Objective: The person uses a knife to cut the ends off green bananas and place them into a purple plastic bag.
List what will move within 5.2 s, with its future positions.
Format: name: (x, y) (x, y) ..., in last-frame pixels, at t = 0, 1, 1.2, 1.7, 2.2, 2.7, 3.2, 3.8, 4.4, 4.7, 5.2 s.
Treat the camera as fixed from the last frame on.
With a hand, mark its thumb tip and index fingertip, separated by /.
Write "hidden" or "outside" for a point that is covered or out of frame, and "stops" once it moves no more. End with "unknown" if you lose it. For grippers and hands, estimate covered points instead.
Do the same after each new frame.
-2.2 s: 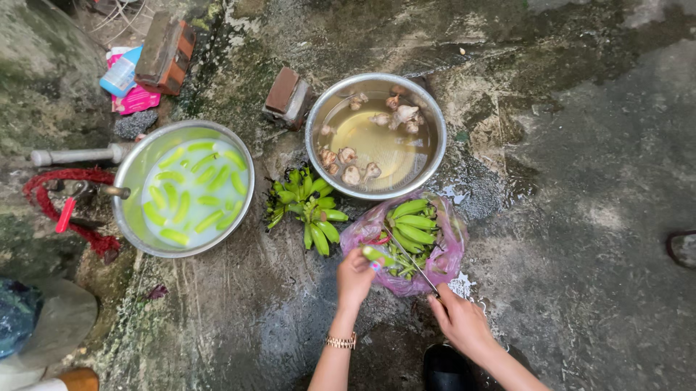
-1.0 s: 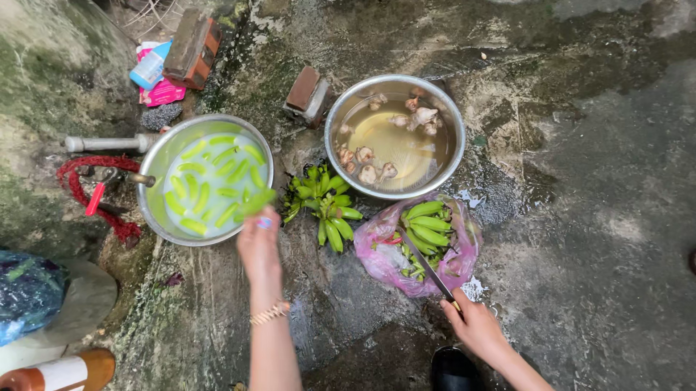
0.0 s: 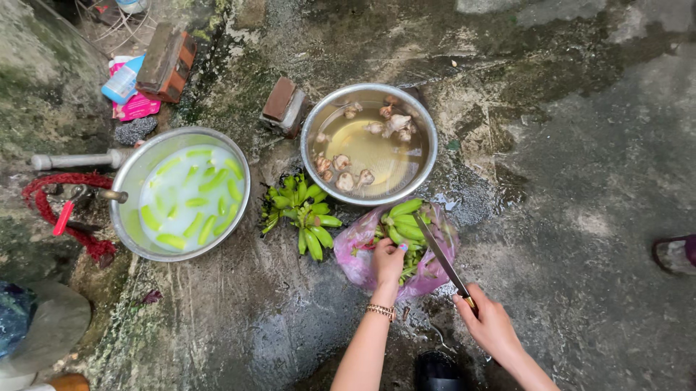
long kitchen knife: (448, 267) (421, 265) (424, 244) (407, 241) (398, 233) (401, 229) (414, 221) (404, 277) (417, 256) (417, 279) (418, 261)
hand of green bananas: (405, 225) (387, 259) (398, 266) (389, 264) (396, 268) (397, 262) (406, 256) (405, 268) stops
green banana: hidden hidden hidden hidden hidden hidden (370, 260) (368, 264) (380, 250) (372, 246) (388, 253)
left hand: (406, 242)/(395, 240) (378, 261)/(372, 257) (388, 268)/(380, 267) (367, 273)/(366, 260) (383, 274)/(383, 270) (375, 271)/(374, 252) (372, 263)/(366, 248) (370, 258)/(362, 249) (378, 256)/(369, 241) (373, 253)/(367, 243) (388, 260)/(384, 245)
right hand: (456, 299)/(466, 303) (433, 300)/(437, 298) (413, 291)/(432, 267) (420, 282)/(428, 265) (398, 285)/(416, 255) (413, 277)/(428, 251) (412, 264)/(433, 245) (424, 308)/(430, 296) (431, 286)/(438, 278) (429, 308)/(437, 300) (427, 280)/(433, 273)

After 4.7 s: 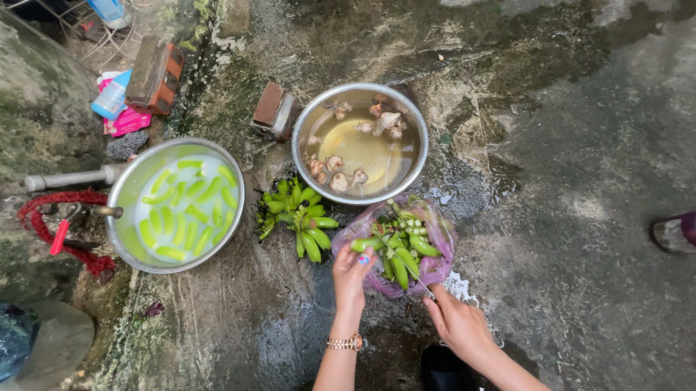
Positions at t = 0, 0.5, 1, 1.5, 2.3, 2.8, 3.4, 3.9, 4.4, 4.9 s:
long kitchen knife: (413, 274) (414, 256) (420, 258) (425, 257) (429, 237) (419, 233) (421, 219) (402, 270) (403, 260) (398, 272)
green banana: (368, 244) (384, 250) (233, 214) hidden hidden hidden hidden hidden hidden hidden
green banana: hidden hidden hidden hidden hidden hidden (364, 269) (367, 260) (377, 255) (358, 244)
left hand: (369, 251)/(363, 241) (384, 257)/(380, 242) (233, 224)/(228, 223) (400, 277)/(387, 273) (377, 285)/(374, 276) (378, 271)/(391, 269) (367, 274)/(364, 261) (375, 261)/(363, 249) (381, 265)/(370, 247) (357, 251)/(350, 242)
right hand: (426, 302)/(434, 293) (424, 274)/(430, 267) (429, 281)/(436, 273) (438, 287)/(443, 278) (423, 273)/(428, 253) (408, 268)/(408, 251) (416, 253)/(422, 236) (428, 303)/(420, 275) (412, 277)/(407, 256) (421, 305)/(417, 281)

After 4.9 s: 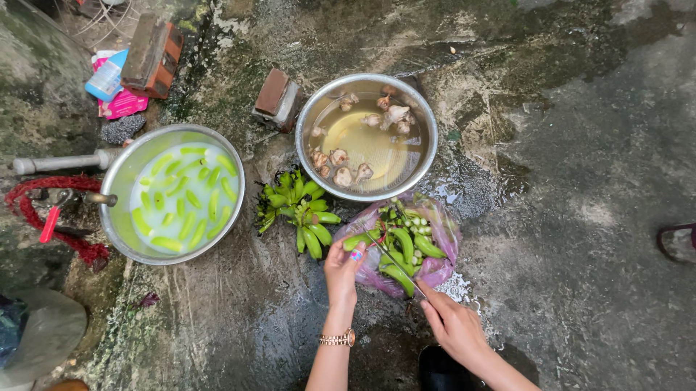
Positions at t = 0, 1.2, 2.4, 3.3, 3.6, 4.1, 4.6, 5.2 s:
long kitchen knife: (402, 270) (421, 258) (416, 270) (403, 263) (419, 266) (409, 274) (412, 260) (421, 258)
green banana: (400, 278) (400, 278) (369, 259) (374, 258) (366, 246) (360, 243) (375, 245) (192, 203)
left hand: (360, 247)/(353, 237) (340, 265)/(343, 255) (370, 257)/(365, 244) (379, 258)/(374, 246) (366, 251)/(357, 238) (365, 247)/(357, 238) (374, 251)/(371, 238) (232, 230)/(225, 217)
right hand: (424, 305)/(421, 281) (434, 285)/(433, 269) (434, 298)/(430, 281) (423, 293)/(421, 270) (430, 289)/(429, 266) (428, 307)/(427, 284) (422, 277)/(422, 257) (432, 282)/(432, 266)

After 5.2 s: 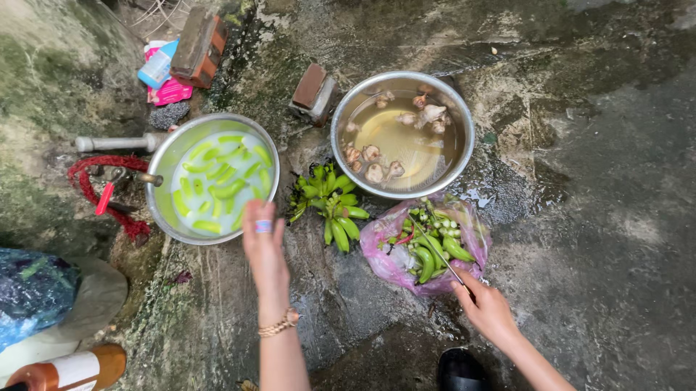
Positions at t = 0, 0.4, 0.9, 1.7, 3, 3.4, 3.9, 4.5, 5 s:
long kitchen knife: (445, 262) (461, 263) (457, 266) (427, 270) (428, 275) (438, 279) (450, 266) (461, 266) (442, 281)
green banana: (425, 264) (425, 264) (405, 258) (401, 261) (396, 253) (349, 234) hidden hidden hidden
green banana: (434, 250) (434, 250) (434, 250) (434, 250) (434, 250) (434, 250) (434, 250) (419, 251) (408, 262)
left hand: (264, 218)/(257, 206) (411, 262)/(409, 254) (406, 258)/(400, 249) (397, 260)/(401, 251) (400, 257)/(393, 248) (349, 242)/(348, 235) (329, 226)/(327, 218) (429, 255)/(411, 251) (399, 257)/(400, 244)
right hand: (455, 287)/(455, 271) (467, 286)/(469, 269) (469, 296)/(470, 279) (450, 312)/(446, 280) (442, 309)/(442, 282) (447, 303)/(446, 280) (463, 299)/(464, 275) (475, 305)/(475, 278) (455, 311)/(453, 285)

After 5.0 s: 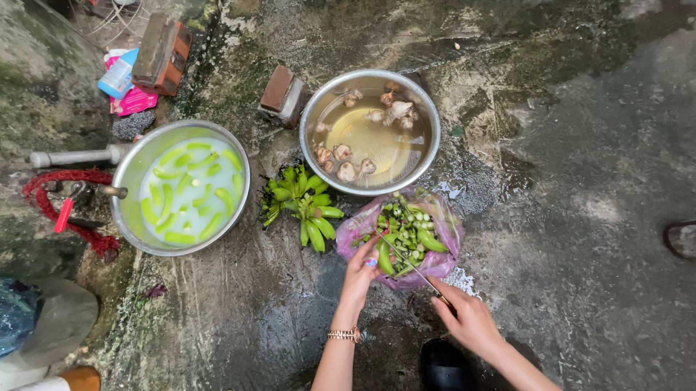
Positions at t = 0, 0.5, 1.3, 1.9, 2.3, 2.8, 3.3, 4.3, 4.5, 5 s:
long kitchen knife: (419, 273) (407, 263) (415, 272) (408, 271) (418, 255) (416, 260) (462, 256) (417, 264) (422, 258) (420, 270)
green banana: (385, 256) (381, 259) (367, 244) (367, 249) (389, 253) (185, 196) hidden hidden hidden hidden
green banana: (432, 241) (432, 241) (432, 241) (432, 241) (432, 241) (432, 241) (432, 241) (381, 246) (403, 252) (375, 237)
left hand: (377, 251)/(378, 238) (380, 252)/(383, 246) (370, 249)/(359, 240) (374, 253)/(362, 249) (393, 258)/(383, 246) (236, 215)/(193, 216) (420, 246)/(413, 247) (390, 252)/(384, 241) (406, 258)/(400, 244) (375, 243)/(373, 237)
right hand: (433, 300)/(430, 276) (433, 303)/(430, 276) (430, 307)/(431, 282) (420, 296)/(419, 272) (427, 280)/(428, 259) (430, 288)/(429, 268) (463, 277)/(467, 257) (444, 302)/(439, 273) (435, 283)/(433, 262) (435, 301)/(434, 277)

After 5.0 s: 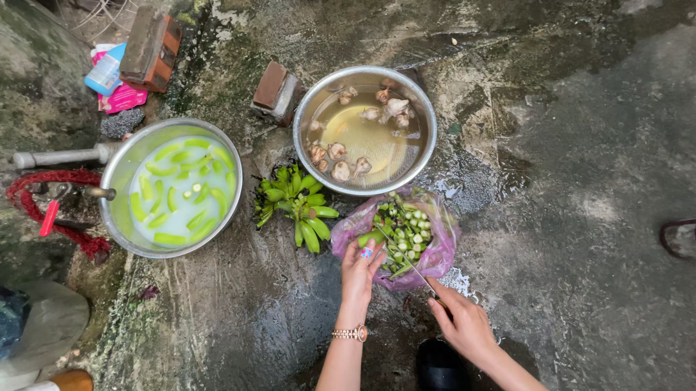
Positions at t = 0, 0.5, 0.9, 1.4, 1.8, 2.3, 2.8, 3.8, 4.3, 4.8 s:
long kitchen knife: (416, 272) (411, 262) (420, 261) (424, 276) (421, 268) (361, 264) (332, 259) (300, 236) (412, 247) (437, 257)
green banana: (371, 239) (378, 244) (353, 244) hidden hidden hidden hidden hidden hidden hidden
green banana bunch on stalk: (294, 202) (294, 202) (294, 202) (294, 202) (297, 199) (301, 213) (300, 214) (301, 203) (289, 186) (289, 186)
small cluster of green bananas: hidden hidden hidden hidden hidden hidden hidden (301, 250) (342, 256) (387, 242)
left hand: (371, 244)/(370, 238) (381, 250)/(376, 240) (353, 246)/(350, 237) (289, 241)/(285, 235) (326, 229)/(322, 228) (302, 249)/(278, 239) (317, 258)/(266, 236) (312, 263)/(290, 246) (346, 271)/(337, 247) (400, 257)/(379, 244)
right hand: (432, 302)/(431, 278) (429, 296)/(428, 272) (434, 292)/(434, 271) (430, 296)/(430, 274) (433, 295)/(434, 273) (390, 297)/(381, 270) (354, 280)/(347, 259) (327, 256)/(326, 245) (425, 275)/(426, 265) (453, 295)/(459, 287)

